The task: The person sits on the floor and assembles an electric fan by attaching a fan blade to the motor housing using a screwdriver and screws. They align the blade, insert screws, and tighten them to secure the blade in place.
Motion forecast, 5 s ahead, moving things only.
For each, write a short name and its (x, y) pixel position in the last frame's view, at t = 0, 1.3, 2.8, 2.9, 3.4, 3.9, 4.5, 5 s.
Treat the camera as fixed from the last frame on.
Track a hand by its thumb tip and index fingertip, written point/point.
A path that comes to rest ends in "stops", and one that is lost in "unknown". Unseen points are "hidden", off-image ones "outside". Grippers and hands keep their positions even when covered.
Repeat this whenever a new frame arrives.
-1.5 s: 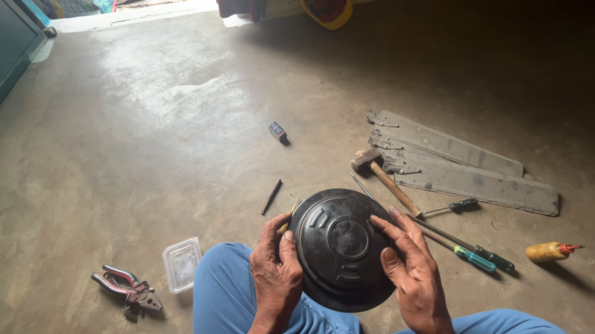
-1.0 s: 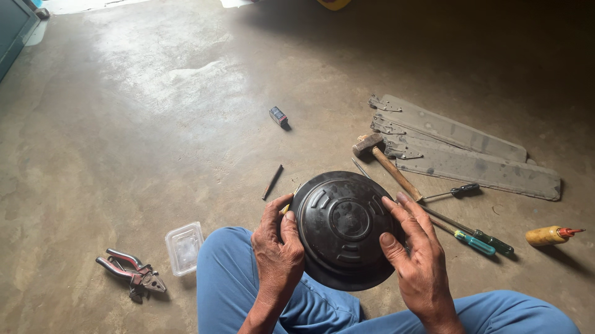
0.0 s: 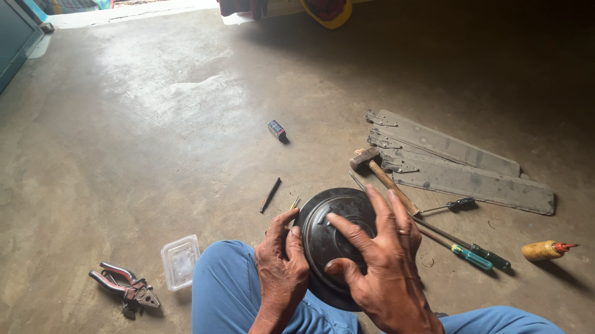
black fan motor housing with shaft: (337, 243) (396, 226) (337, 219) (337, 220) (335, 217) (331, 214) (331, 207) (340, 222)
left hand: (294, 230)/(297, 212) (337, 255)/(339, 250) (325, 198)/(321, 196) (329, 197)/(324, 194) (335, 190)/(330, 187) (344, 192)/(335, 187) (345, 189)/(339, 183) (368, 194)/(359, 199)
right hand: (329, 268)/(332, 226) (428, 213)/(417, 199) (376, 236)/(350, 235) (369, 232)/(345, 233) (367, 227)/(347, 228) (346, 238)/(361, 226) (325, 254)/(331, 253) (357, 245)/(350, 246)

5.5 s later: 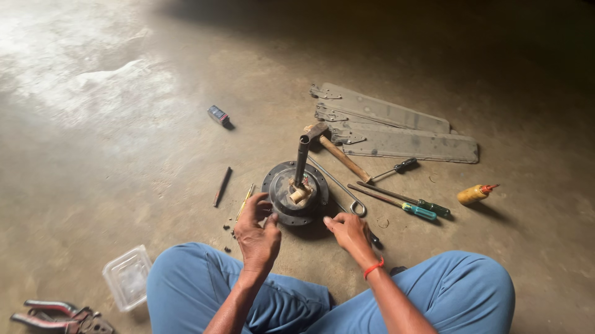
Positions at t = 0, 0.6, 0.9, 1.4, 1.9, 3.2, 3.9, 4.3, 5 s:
metal rod with looped end: (338, 185) (344, 181) (350, 184) (348, 205) (357, 187) (359, 199) (354, 196) (355, 198) (373, 178)
teal-handled screwdriver: (406, 207) (406, 207) (406, 207) (406, 207) (406, 207) (406, 207) (430, 211) (408, 210) (369, 208)
dark green-handled screwdriver: (420, 203) (420, 203) (420, 203) (420, 203) (420, 203) (420, 203) (439, 207) (412, 215) (356, 231)
left hand: (273, 216)/(267, 195) (292, 222)/(290, 209) (320, 238)/(320, 226) (340, 259)/(342, 248) (344, 255)/(346, 242) (347, 230)/(339, 216) (347, 218)/(353, 219) (349, 220)/(355, 220) (367, 214)/(367, 206)
right hand: (327, 219)/(333, 230) (364, 221)/(365, 218) (367, 218)/(366, 204) (359, 221)/(363, 208) (372, 212)/(378, 207) (359, 231)/(357, 225) (397, 205)/(400, 190) (404, 190)/(404, 188) (370, 201)/(366, 202)

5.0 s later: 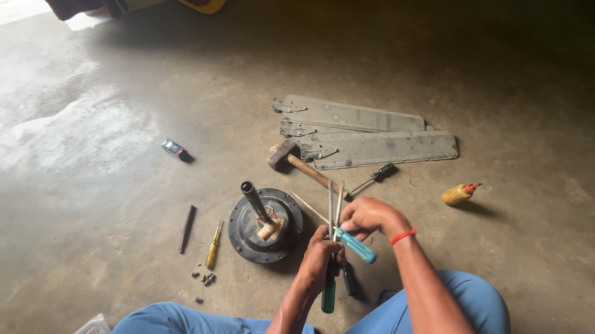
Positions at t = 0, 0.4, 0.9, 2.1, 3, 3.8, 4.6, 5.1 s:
metal rod with looped end: (338, 212) (325, 218) (324, 224) (309, 231) (303, 240) (40, 295) hidden hidden
teal-handled screwdriver: (342, 236) (332, 235) (333, 240) (316, 240) (295, 270) (99, 330) (132, 273) (68, 251)
dark green-handled screwdriver: (329, 269) (321, 286) (318, 306) (304, 318) (291, 292) outside (82, 241) (45, 246)
short black-handled screwdriver: (376, 176) (376, 176) (393, 185) (324, 231) (309, 243) (76, 288) (84, 224) (34, 230)
wooden-handled hammer: (303, 166) (303, 166) (303, 166) (302, 168) (306, 181) (123, 273) (110, 236) (65, 235)
left hand: (340, 245)/(340, 235) (340, 251)/(333, 247) (338, 267)/(334, 259) (327, 271)/(326, 251) (319, 297)/(321, 266) (154, 297)/(142, 285) (127, 242)/(116, 228) (90, 242)/(66, 240)
right hand: (343, 226)/(340, 226) (360, 217)/(355, 213) (377, 204)/(377, 194) (325, 190)/(331, 174) (318, 201)/(320, 212) outside/(175, 321) (117, 261)/(133, 255) (85, 257)/(96, 252)

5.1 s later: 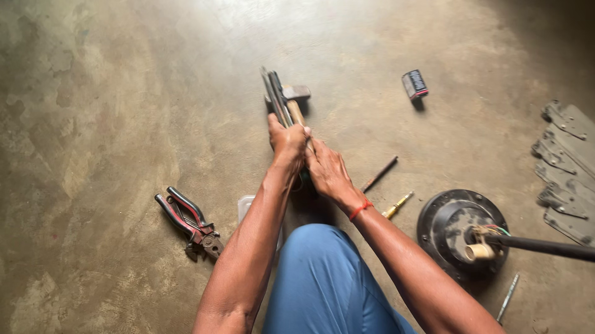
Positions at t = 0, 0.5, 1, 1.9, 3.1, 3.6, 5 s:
teal-handled screwdriver: (286, 125) (209, 140) (206, 167) (190, 135) stops
dark green-handled screwdriver: (276, 109) (181, 89) (173, 117) (193, 156) stops
short black-handled screwdriver: (277, 90) (182, 67) (173, 94) stops
wooden-handled hammer: (296, 111) (207, 103) (189, 117) stops
small black box: (415, 84) (415, 84) (415, 84) (415, 84) (415, 84) (415, 84) (405, 157)
yellow tester screwdriver: (397, 206) (397, 206) (397, 206) (397, 206) (415, 204) (416, 195) hidden
left hand: (303, 129)/(286, 113) (208, 111)/(194, 96) (198, 149)/(157, 120) (373, 157)/(387, 148) (365, 155)/(373, 142) (397, 144)/(408, 134) (383, 169)/(405, 149)
right hand: (306, 144)/(308, 143) (286, 151)/(289, 152) (328, 175)/(330, 169) (389, 223)/(389, 207) (375, 204)/(371, 199) (380, 201)/(378, 200) (390, 246)/(382, 232)

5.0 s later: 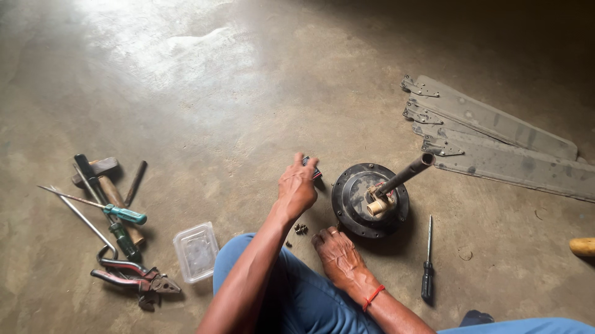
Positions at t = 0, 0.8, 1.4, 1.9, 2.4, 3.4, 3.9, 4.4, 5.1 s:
black fan motor housing with shaft: (370, 199) (370, 199) (370, 199) (370, 199) (370, 199) (370, 199) (370, 199) (385, 204) (384, 219)
left hand: (302, 184)/(315, 161) (303, 217)/(305, 214) (260, 196)/(264, 194) (248, 196)/(253, 194) (266, 210)/(270, 206) (339, 240)/(336, 239) (360, 217)/(359, 193) (398, 185)/(411, 179) (413, 203)/(421, 187)
right hand: (326, 251)/(316, 241) (309, 220)/(306, 223) (312, 233)/(310, 236) (328, 252)/(328, 253) (359, 256)/(359, 255) (342, 244)/(343, 241) (371, 248)/(368, 244) (384, 232)/(383, 228) (414, 218)/(412, 214)

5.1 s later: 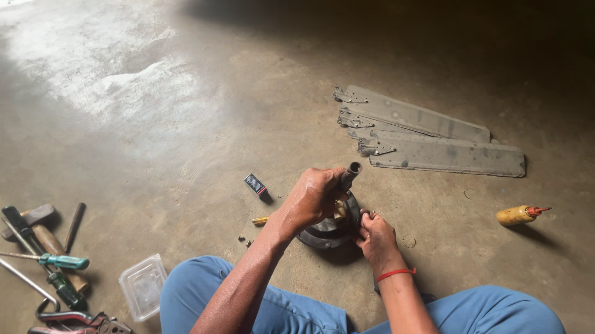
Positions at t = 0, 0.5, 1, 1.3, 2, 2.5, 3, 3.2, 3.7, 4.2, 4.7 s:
black fan motor housing with shaft: (330, 219) (329, 222) (326, 220) (327, 215) (326, 205) stops
left hand: (341, 199)/(343, 184) (344, 196)/(336, 190) (351, 200)/(340, 193) (337, 210)/(337, 186) (315, 244)/(313, 239) (313, 247)/(311, 247) (316, 247)/(315, 250) (314, 246)/(316, 249) (317, 245)/(319, 248) (315, 243)/(314, 246) (310, 219)/(309, 221)
right hand: (364, 215)/(362, 211) (358, 224)/(355, 221) (351, 230)/(349, 228) (338, 236)/(337, 232) (323, 248)/(321, 241) (320, 249)/(319, 246) (319, 251)/(321, 247) (319, 250)/(320, 247) (321, 249)/(321, 246) (321, 249)/(322, 244) (348, 224)/(351, 219)

